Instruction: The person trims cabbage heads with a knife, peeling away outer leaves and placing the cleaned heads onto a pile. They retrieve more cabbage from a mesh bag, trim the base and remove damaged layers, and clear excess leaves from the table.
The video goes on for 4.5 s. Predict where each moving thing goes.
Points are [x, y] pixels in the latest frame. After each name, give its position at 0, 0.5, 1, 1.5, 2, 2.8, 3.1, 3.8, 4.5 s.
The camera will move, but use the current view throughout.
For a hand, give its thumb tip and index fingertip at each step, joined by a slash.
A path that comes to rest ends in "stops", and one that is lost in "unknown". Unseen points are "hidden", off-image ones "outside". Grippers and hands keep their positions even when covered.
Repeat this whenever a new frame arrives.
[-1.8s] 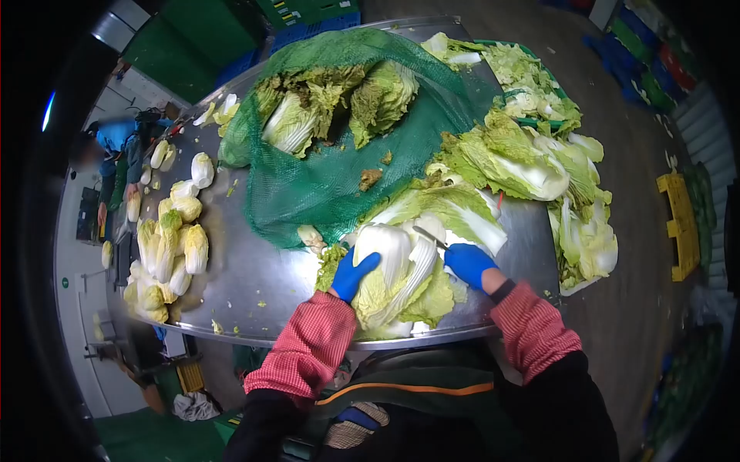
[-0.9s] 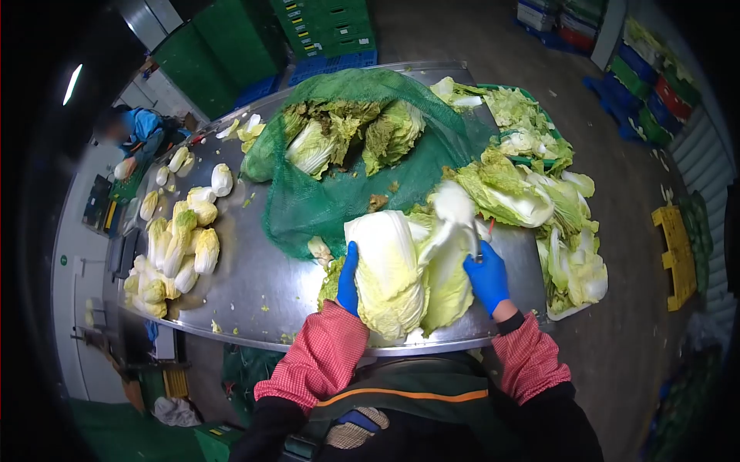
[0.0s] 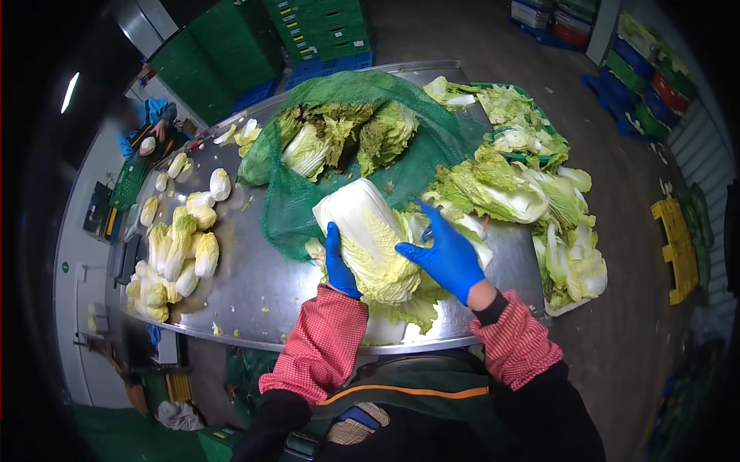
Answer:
curved knife: [423, 219] [409, 203] [414, 240] [421, 229] [472, 211] [423, 217] [443, 217] [390, 233] [427, 237]
napa cabbage head: [368, 240] [374, 250] [386, 257] [397, 251] [375, 262] [399, 255] [382, 277] [377, 272] [369, 254]
left hand: [329, 226]/[359, 210] [334, 218]/[366, 201] [395, 268]/[355, 218] [411, 280]/[361, 218] [335, 232]/[367, 218] [377, 237]/[380, 220] [343, 253]/[371, 242] [348, 250]/[372, 242] [327, 228]/[357, 224]
right hand: [402, 248]/[424, 209] [406, 245]/[415, 221] [409, 264]/[417, 236] [412, 269]/[425, 225] [460, 246]/[467, 224] [409, 262]/[422, 218] [428, 254]/[438, 228] [386, 275]/[392, 242] [410, 259]/[427, 226]

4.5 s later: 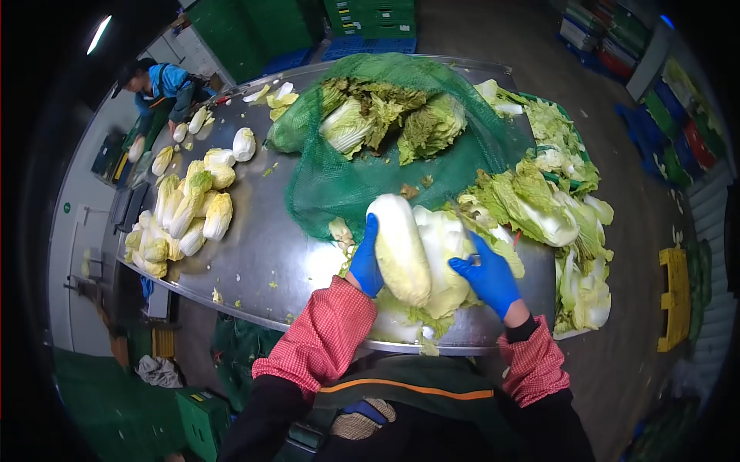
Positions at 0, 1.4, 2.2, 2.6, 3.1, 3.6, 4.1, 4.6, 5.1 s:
curved knife: [469, 245] [379, 191] [474, 124] [466, 122] [458, 176] [473, 246] [456, 233] [450, 233] [470, 224]
napa cabbage head: [400, 248] [188, 212] stops
napa cabbage head: [431, 127] [431, 127] [438, 131] [441, 132] [432, 160] [420, 248] [418, 246] [413, 240] [421, 251]
left hand: [369, 216]/[398, 217] [349, 139]/[355, 132] [417, 115]/[403, 130] [438, 115]/[412, 124] [420, 162]/[406, 139] [404, 286]/[397, 225] [401, 276]/[394, 218] [397, 270]/[391, 216] [362, 223]/[361, 205]
right hand: [450, 265]/[470, 233] [369, 209]/[364, 211] [467, 134]/[471, 134] [456, 121]/[458, 129] [442, 198]/[445, 196] [475, 272]/[471, 260] [459, 260]/[459, 257] [455, 252]/[457, 253] [482, 245]/[485, 245]

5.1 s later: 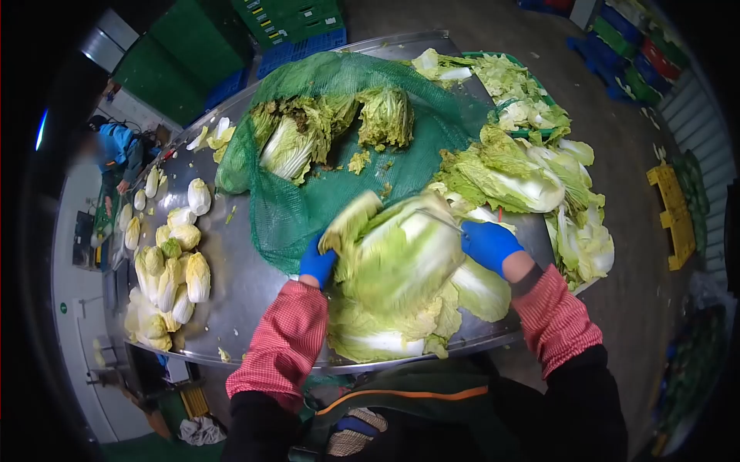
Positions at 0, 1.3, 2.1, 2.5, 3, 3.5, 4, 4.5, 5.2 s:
curved knife: [444, 222] [448, 221] [480, 221] [452, 224] [440, 214] [458, 213] [477, 232] [499, 236] [420, 245]
napa cabbage head: [402, 256] [411, 262] [419, 266] [422, 267] [410, 280] [405, 270] [425, 248] [413, 270] [405, 262]
green cabbage leaf with white rib: [349, 222] [321, 241] stops
left hand: [333, 248]/[326, 229] [398, 274]/[380, 246] [398, 258]/[388, 225] [420, 302]/[398, 242] [418, 318]/[385, 259] [409, 301]/[390, 236] [414, 269]/[416, 206] [406, 299]/[379, 251] [401, 293]/[374, 249]
right hand: [463, 242]/[466, 238] [432, 253]/[450, 233] [456, 271]/[461, 262] [442, 243]/[456, 226] [441, 255]/[450, 243] [450, 254]/[454, 247] [467, 262]/[469, 259] [497, 256]/[499, 241] [441, 270]/[441, 266]

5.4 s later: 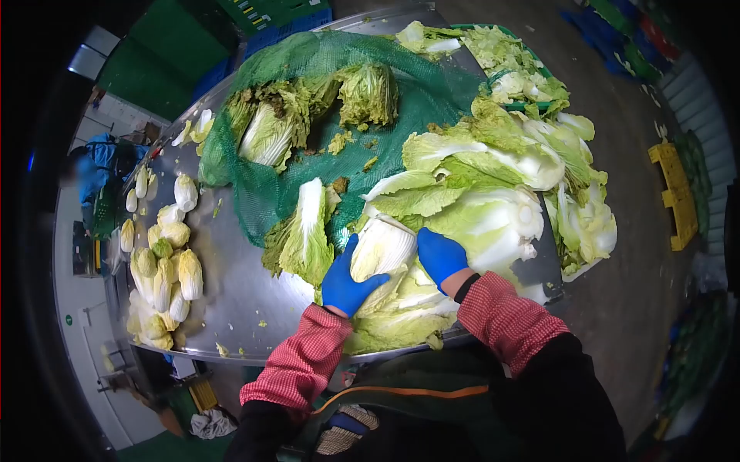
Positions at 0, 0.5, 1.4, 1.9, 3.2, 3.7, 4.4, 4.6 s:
curved knife: [399, 225] [416, 239] [425, 242] [494, 209] [429, 255] [431, 244] [437, 246] [434, 251]
napa cabbage head: [382, 254] [395, 278] [397, 274] [387, 273] [397, 296] [400, 293] [369, 272] [356, 275]
left hand: [387, 280]/[352, 238] [397, 312]/[363, 268] [396, 268]/[370, 232] [366, 253]/[352, 242] [374, 294]/[359, 274] [400, 284]/[368, 250] [360, 254]/[358, 239] [325, 272]/[339, 249]
right hand: [426, 246]/[424, 242] [435, 254]/[436, 252] [419, 293]/[432, 284] [472, 248]/[483, 234] [418, 286]/[442, 254] [421, 284]/[435, 249] [434, 281]/[439, 268] [413, 277]/[429, 236]

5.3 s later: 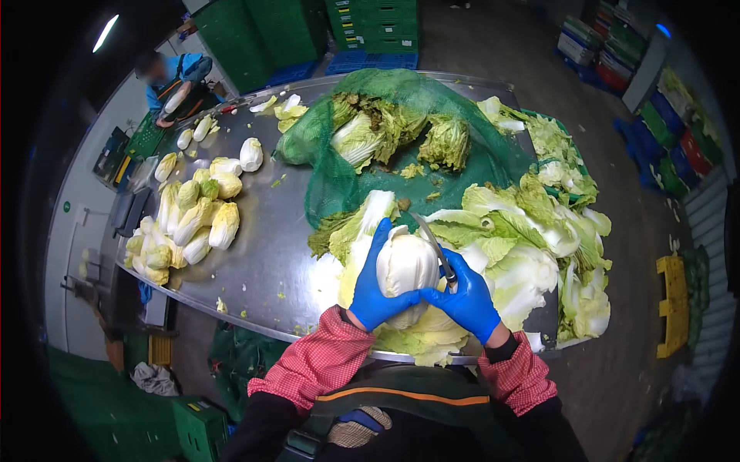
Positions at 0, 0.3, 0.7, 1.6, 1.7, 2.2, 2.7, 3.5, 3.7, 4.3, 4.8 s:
curved knife: [432, 243] [447, 243] [496, 219] [469, 243] [450, 235] [457, 243] [473, 246] [479, 246] [492, 228] [416, 200] [301, 220]
napa cabbage head: [407, 271] [409, 285] [399, 274] [395, 285] [407, 276] [395, 273] [439, 285] [462, 289] [454, 290] [342, 265] [282, 235]
left hand: [425, 298]/[385, 223] [416, 289]/[396, 239] [367, 244]/[399, 234] [366, 246]/[408, 244] [374, 235]/[418, 232] [398, 232]/[424, 222] [449, 293]/[433, 244] [463, 290]/[454, 253] [439, 286]/[448, 247] [330, 256]/[336, 232] [271, 239]/[286, 225]
right hand: [423, 292]/[439, 251] [435, 283]/[441, 267] [481, 272]/[468, 253] [449, 274]/[463, 247] [436, 276]/[444, 244] [447, 278]/[459, 240] [476, 284]/[474, 262] [482, 294]/[474, 272] [487, 265]/[480, 249] [404, 254]/[404, 233] [293, 247]/[303, 229]

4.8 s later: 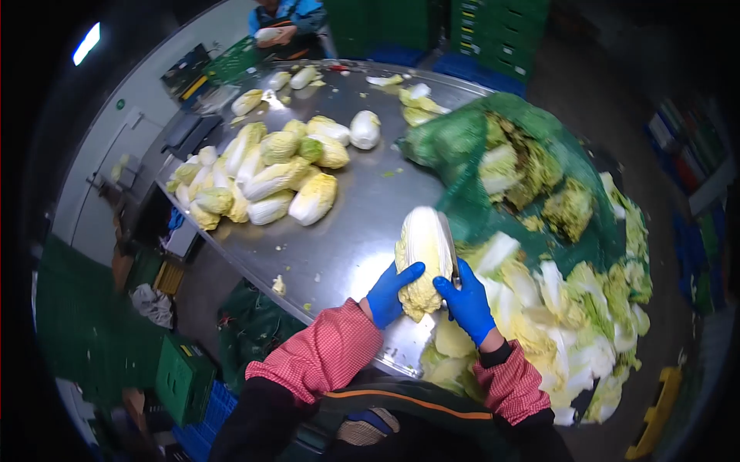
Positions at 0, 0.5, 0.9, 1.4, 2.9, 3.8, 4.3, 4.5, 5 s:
curved knife: [451, 252] [429, 267] [404, 331] hidden hidden [631, 346] [592, 215] [591, 209] [627, 296]
napa cabbage head: [424, 260] [265, 162] hidden hidden hidden hidden hidden hidden hidden
napa cabbage head: [568, 209] [568, 209] [568, 209] [568, 209] [568, 209] [568, 209] [565, 215] [575, 209] [590, 294]
green mesh bag of cabbage: [518, 185] [518, 185] [518, 185] [518, 185] [518, 185] [538, 189] [523, 186] stops
heap of loose cabbage leaves: [526, 323] [526, 323] [526, 323] [530, 346] [595, 323] [622, 317] stops
left hand: [419, 265]/[427, 248] [261, 155]/[268, 158] [401, 234]/[388, 226] [542, 322]/[531, 288] [599, 349]/[603, 329] [570, 207]/[563, 197] [560, 191]/[548, 198] [590, 207]/[580, 197] [587, 299]/[584, 275]
right hand: [437, 281]/[445, 260] [425, 298]/[426, 284] [399, 362]/[419, 329] [476, 368]/[483, 352] [580, 362]/[577, 360] [624, 359]/[621, 363] [589, 222]/[585, 229] [586, 212]/[577, 217] [620, 308]/[613, 307]

